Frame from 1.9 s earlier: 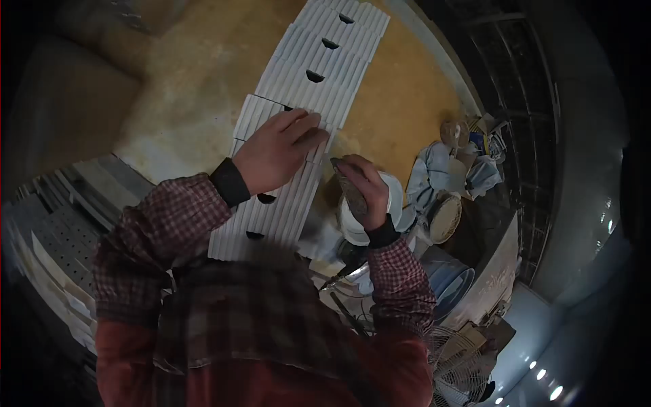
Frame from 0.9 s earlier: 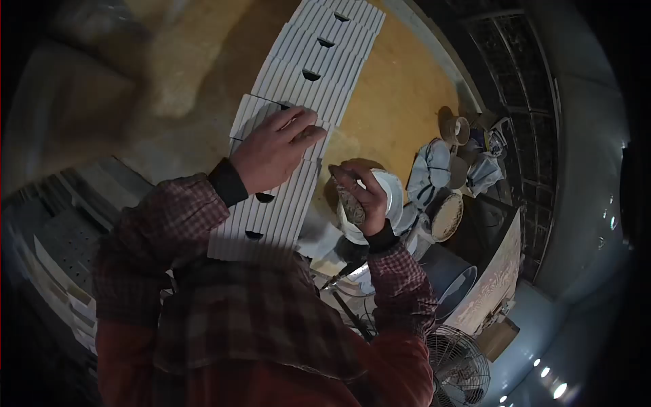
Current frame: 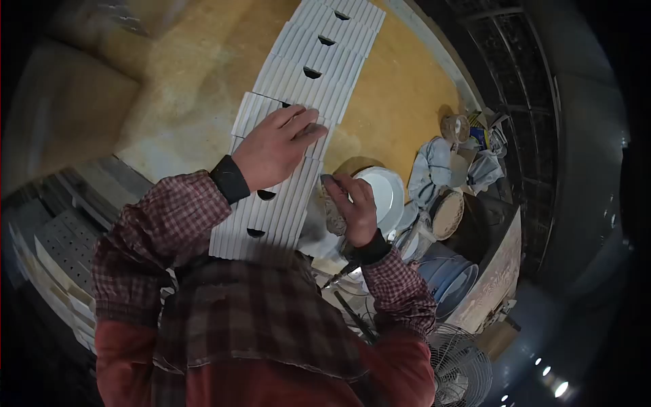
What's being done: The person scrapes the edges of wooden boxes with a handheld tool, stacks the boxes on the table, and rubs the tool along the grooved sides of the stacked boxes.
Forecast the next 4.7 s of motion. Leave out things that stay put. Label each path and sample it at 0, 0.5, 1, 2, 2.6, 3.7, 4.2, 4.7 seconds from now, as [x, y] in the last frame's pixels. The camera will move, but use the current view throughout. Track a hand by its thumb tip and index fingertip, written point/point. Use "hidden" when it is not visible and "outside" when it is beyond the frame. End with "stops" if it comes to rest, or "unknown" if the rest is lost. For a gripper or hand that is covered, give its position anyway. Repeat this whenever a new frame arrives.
putty-stained flat scraper: [332, 206] [321, 204] [350, 186] [327, 205] [327, 213] [342, 196] [334, 193] [322, 214]
left hand: [298, 149]/[318, 130] [297, 147]/[322, 129] [297, 147]/[323, 129] [298, 149]/[318, 130] [295, 147]/[318, 126] [270, 243]/[287, 215] [268, 236]/[284, 208] [268, 236]/[283, 205]
right hand: [336, 204]/[330, 181] [327, 202]/[325, 176] [338, 189]/[333, 191] [327, 201]/[331, 183] [330, 209]/[330, 188] [337, 198]/[328, 179] [333, 191]/[325, 175] [325, 207]/[317, 191]

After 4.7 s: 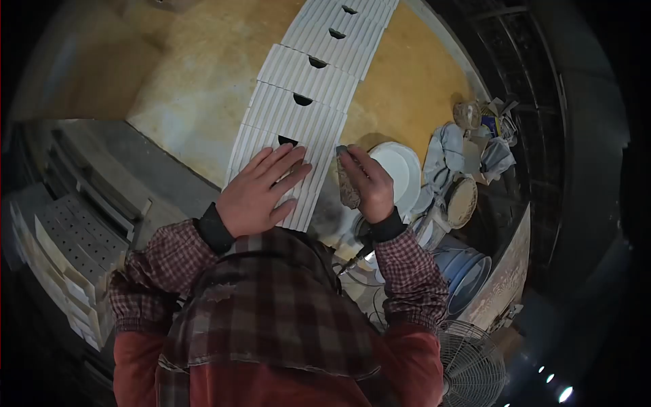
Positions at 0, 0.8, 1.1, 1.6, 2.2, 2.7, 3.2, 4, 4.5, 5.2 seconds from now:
putty-stained flat scraper: [347, 181] [346, 184] [337, 190] [355, 184] [345, 201] [332, 199] [345, 196] [369, 177] [366, 190] [332, 207]
right hand: [349, 175]/[343, 155] [347, 176]/[337, 154] [342, 183]/[332, 162] [346, 176]/[341, 157] [344, 193]/[337, 172] [339, 196]/[335, 170] [348, 191]/[341, 168] [369, 181]/[347, 164] [358, 190]/[345, 176] [341, 200]/[333, 176]

